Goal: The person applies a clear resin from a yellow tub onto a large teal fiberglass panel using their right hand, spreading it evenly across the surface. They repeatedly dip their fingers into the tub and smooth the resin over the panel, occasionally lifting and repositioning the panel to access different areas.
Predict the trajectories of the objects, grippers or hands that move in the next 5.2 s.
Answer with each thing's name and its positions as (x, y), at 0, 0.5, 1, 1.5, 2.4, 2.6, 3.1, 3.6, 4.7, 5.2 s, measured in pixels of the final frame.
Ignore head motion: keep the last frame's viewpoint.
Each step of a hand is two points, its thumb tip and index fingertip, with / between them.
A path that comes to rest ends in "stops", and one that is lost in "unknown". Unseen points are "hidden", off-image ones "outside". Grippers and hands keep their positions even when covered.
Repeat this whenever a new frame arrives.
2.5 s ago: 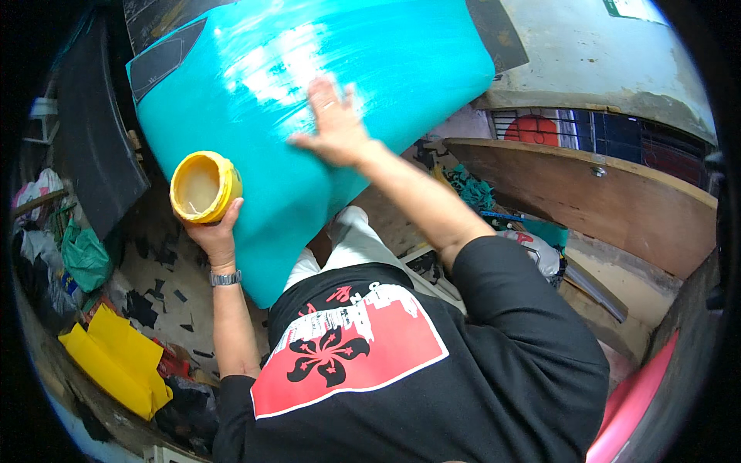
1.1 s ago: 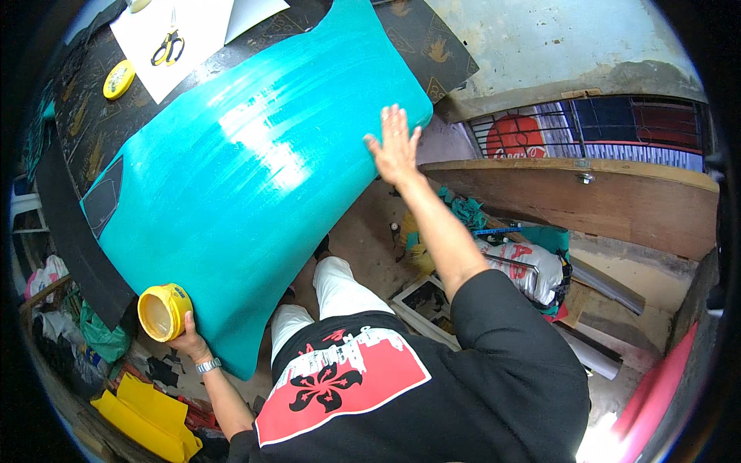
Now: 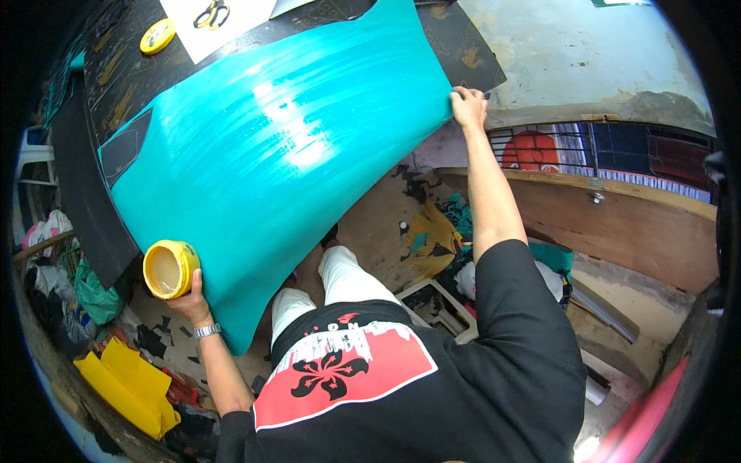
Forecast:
yellow resin tub: (170, 270) (175, 268) (177, 266) (173, 234) (216, 214) (222, 216) (182, 210) (163, 226) (171, 223) (160, 227)
large teal sheet: (272, 156) (271, 150) (293, 141) (294, 147) (278, 163) stops
left hand: (193, 270)/(169, 266) (197, 269)/(164, 269) (200, 267)/(157, 271) (200, 234)/(153, 242) (234, 217)/(194, 212) (241, 223)/(196, 212) (210, 215)/(155, 211) (185, 226)/(151, 225) (195, 228)/(156, 223) (182, 241)/(148, 221)
right hand: (451, 94)/(455, 89) (453, 82)/(455, 81) (490, 39)/(490, 36) (453, 27)/(463, 25) (237, 256)/(234, 220) (224, 245)/(229, 244) (456, 116)/(420, 160) (436, 87)/(457, 78) (334, 185)/(328, 128) (220, 293)/(208, 239)

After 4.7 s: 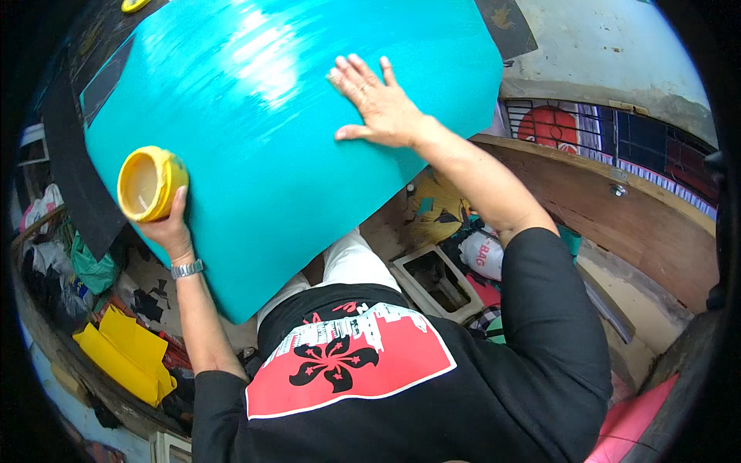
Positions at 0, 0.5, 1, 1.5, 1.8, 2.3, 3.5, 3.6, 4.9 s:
yellow resin tub: (152, 184) (140, 190) (143, 188) (141, 190) (143, 187) (143, 189) (146, 194) (143, 196) (125, 247)
left hand: (179, 187)/(136, 186) (164, 204)/(128, 185) (170, 199)/(126, 185) (167, 200)/(126, 188) (167, 197)/(126, 185) (173, 198)/(122, 187) (176, 199)/(118, 192) (175, 202)/(117, 194) (149, 249)/(114, 244)
right hand: (336, 137)/(333, 72) (206, 259)/(193, 199) (210, 230)/(206, 168) (331, 130)/(352, 72) (237, 231)/(237, 166) (250, 132)/(272, 87) (293, 66)/(257, 90) (263, 94)/(272, 81) (156, 198)/(167, 176)

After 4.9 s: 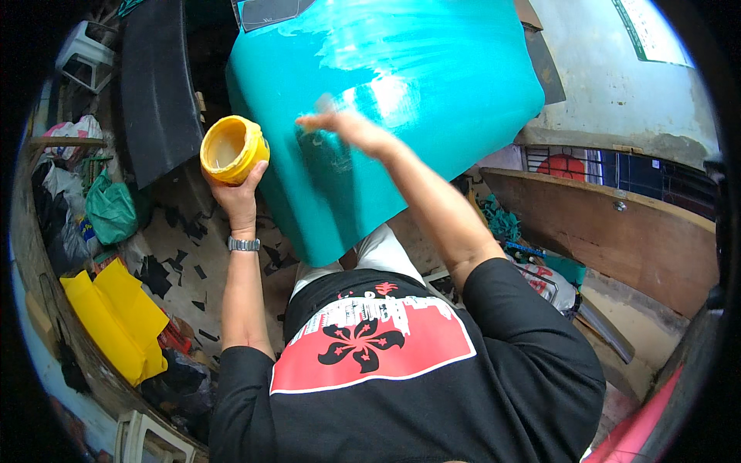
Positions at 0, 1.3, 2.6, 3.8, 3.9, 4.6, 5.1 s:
yellow resin tub: (234, 150) (273, 188) (266, 178) (273, 181) stops
left hand: (265, 162)/(218, 144) (298, 206)/(262, 184) (291, 195)/(254, 173) (301, 200)/(260, 177) stops
right hand: (322, 108)/(306, 109) (299, 101)/(326, 58) (333, 132)/(321, 115) (294, 79)/(317, 40) (277, 82)/(301, 44) (255, 73)/(261, 61) (318, 45)/(316, 28)

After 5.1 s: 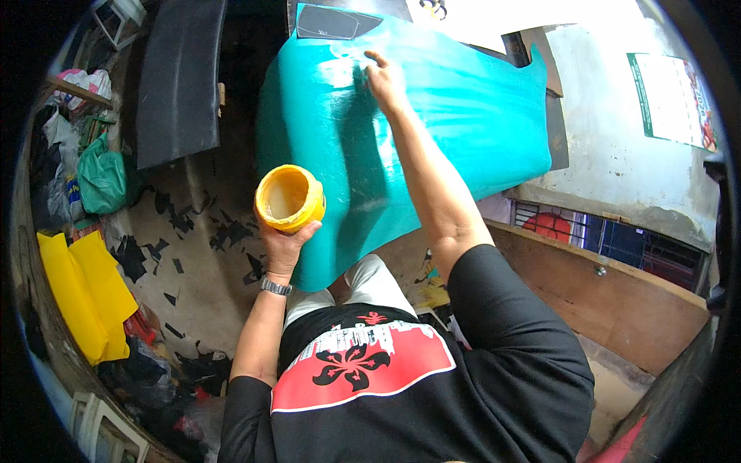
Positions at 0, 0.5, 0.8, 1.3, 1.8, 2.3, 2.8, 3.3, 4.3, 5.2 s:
yellow resin tub: (289, 199) (290, 200) (290, 201) (288, 200) (273, 200) (265, 196) (290, 186) (397, 164) (485, 157) (353, 121)
large teal sheet: (388, 133) (388, 133) (388, 133) (388, 133) (388, 133) (425, 129) (448, 137) (443, 148) (479, 147) (427, 131)
left hand: (317, 224)/(275, 192) (318, 225)/(277, 194) (318, 227)/(279, 195) (315, 224)/(283, 195) (296, 218)/(268, 195) (289, 208)/(264, 193) (318, 196)/(288, 182) (423, 188)/(379, 155) (497, 184)/(474, 144) (365, 154)/(336, 96)
right hand: (362, 72)/(363, 53) (315, 80)/(307, 59) (376, 66)/(365, 40) (333, 72)/(310, 57) (518, 150)/(536, 134) (545, 156)/(552, 149) (581, 151)/(595, 134) (612, 149)/(623, 137) (590, 169)/(611, 178) (422, 173)/(431, 142)

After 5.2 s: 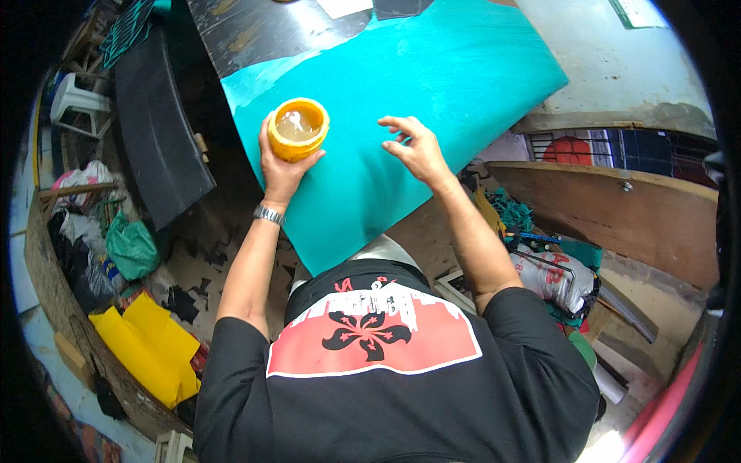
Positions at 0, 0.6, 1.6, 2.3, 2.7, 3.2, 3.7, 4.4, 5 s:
yellow resin tub: (298, 130) (308, 127) hidden (282, 130) (268, 157) (304, 194) (306, 191) (297, 193) (303, 190)
left hand: (321, 153)/(274, 115) (316, 148)/(297, 106) unknown
right hand: (383, 148)/(380, 116) (317, 149)/(302, 152) (368, 63)/(392, 40) (371, 70)/(375, 35) (334, 93)/(338, 51) (267, 136)/(268, 88) (222, 159)/(216, 136) unknown

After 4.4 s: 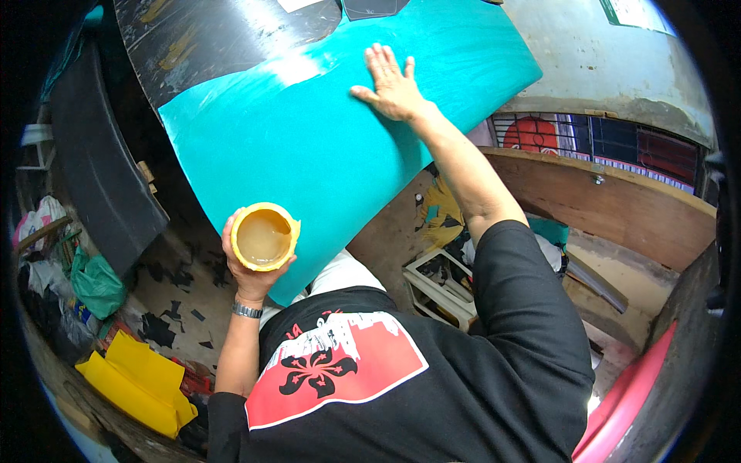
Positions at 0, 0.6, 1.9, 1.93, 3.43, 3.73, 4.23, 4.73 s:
yellow resin tub: (264, 237) (271, 232) (184, 66) (184, 66) (184, 59) (179, 59) (164, 61) (163, 63)
left hand: (294, 257)/(231, 220) (298, 252)/(237, 215) (206, 91)/(156, 59) (206, 90)/(156, 58) (210, 77)/(156, 54) (204, 78)/(154, 56) (190, 77)/(141, 62) (191, 78)/(143, 61)

